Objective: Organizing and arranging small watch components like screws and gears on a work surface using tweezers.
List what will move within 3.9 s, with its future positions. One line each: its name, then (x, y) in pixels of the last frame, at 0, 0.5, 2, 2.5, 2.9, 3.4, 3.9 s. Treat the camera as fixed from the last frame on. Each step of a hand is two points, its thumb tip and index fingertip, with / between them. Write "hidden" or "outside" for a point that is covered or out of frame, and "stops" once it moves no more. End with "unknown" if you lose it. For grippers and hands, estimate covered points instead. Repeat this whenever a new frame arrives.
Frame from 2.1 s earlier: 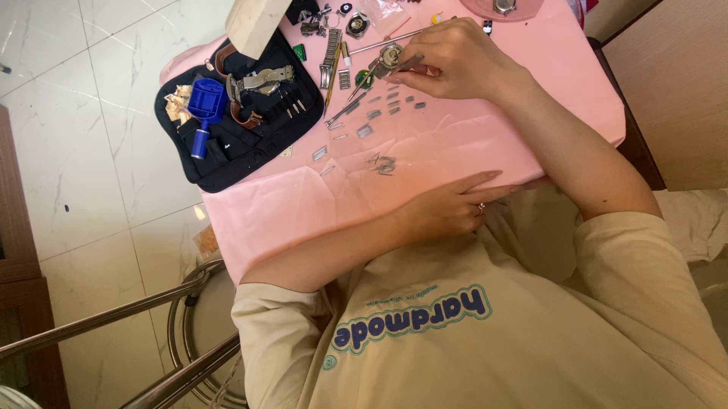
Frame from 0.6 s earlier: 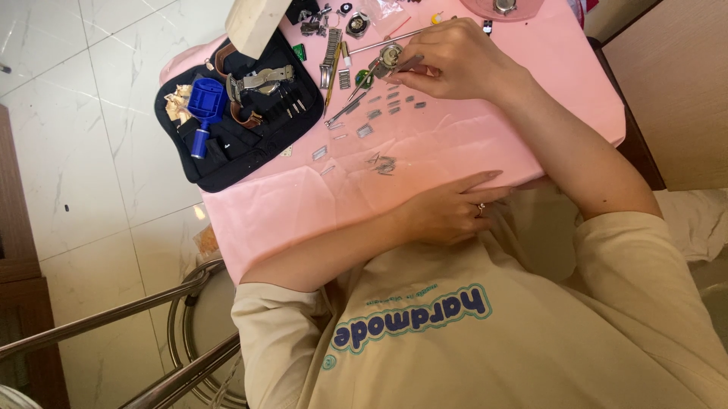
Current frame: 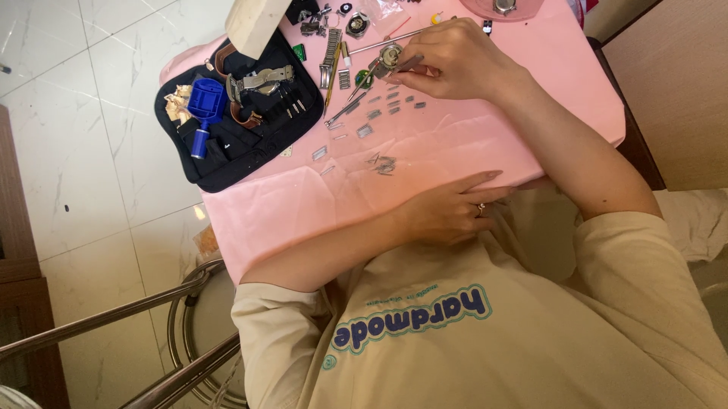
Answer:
metal tweezers: (407, 65) (407, 65) (407, 66) (407, 66) (407, 66) (407, 66) (442, 21)
left hand: (481, 220)/(480, 224) (492, 228)/(504, 237) (315, 133)/(325, 141) (322, 144)/(321, 168) (327, 135)/(330, 148) (323, 126)/(330, 148) (326, 92)/(340, 107)
right hand: (384, 76)/(406, 70) (386, 77)/(406, 68) (389, 75)/(404, 70) (388, 75)/(406, 71) (385, 78)/(404, 70) (386, 76)/(406, 72) (400, 31)/(395, 41)

